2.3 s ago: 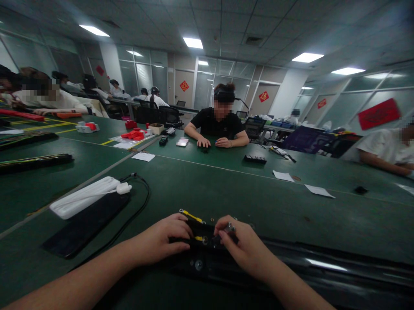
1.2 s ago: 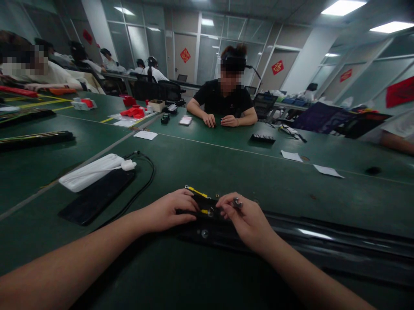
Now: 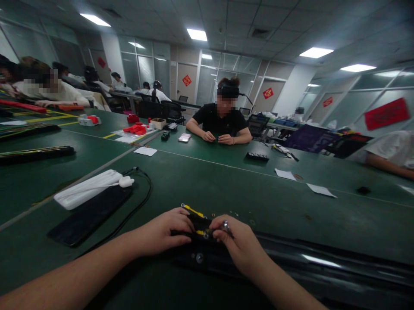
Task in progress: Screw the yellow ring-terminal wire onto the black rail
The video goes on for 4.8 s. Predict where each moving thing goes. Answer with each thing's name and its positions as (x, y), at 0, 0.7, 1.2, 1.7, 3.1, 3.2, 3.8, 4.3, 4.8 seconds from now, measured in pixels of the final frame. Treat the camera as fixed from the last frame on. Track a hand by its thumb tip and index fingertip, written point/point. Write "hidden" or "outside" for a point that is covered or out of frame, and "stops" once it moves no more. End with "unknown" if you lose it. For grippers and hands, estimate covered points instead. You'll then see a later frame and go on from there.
right hand: (217, 231)/(213, 233) (216, 231)/(213, 233) (223, 225)/(215, 231) (219, 226)/(211, 233) (221, 223)/(212, 229) (221, 223)/(212, 229) (221, 222)/(212, 228) (219, 226)/(211, 228) (217, 225)/(212, 229)

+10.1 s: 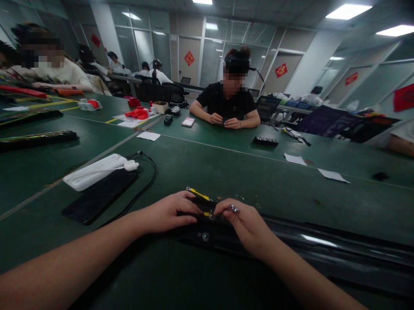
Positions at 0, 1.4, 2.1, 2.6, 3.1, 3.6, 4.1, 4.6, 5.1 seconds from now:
right hand: (225, 209)/(217, 216) (226, 209)/(217, 215) (227, 206)/(220, 212) (226, 210)/(216, 216) (225, 208)/(216, 215) (225, 207)/(217, 214) (229, 202)/(223, 210) stops

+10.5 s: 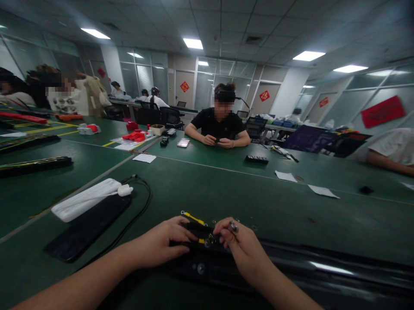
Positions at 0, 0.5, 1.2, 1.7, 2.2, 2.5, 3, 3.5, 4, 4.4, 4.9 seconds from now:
right hand: (222, 228)/(216, 235) (223, 228)/(217, 236) (223, 228)/(217, 236) (222, 228)/(218, 237) (220, 229)/(217, 238) (222, 228)/(219, 235) (223, 230)/(217, 234) (221, 233)/(216, 237) (217, 236)/(215, 242) (222, 232)/(217, 239) (220, 234)/(215, 242)

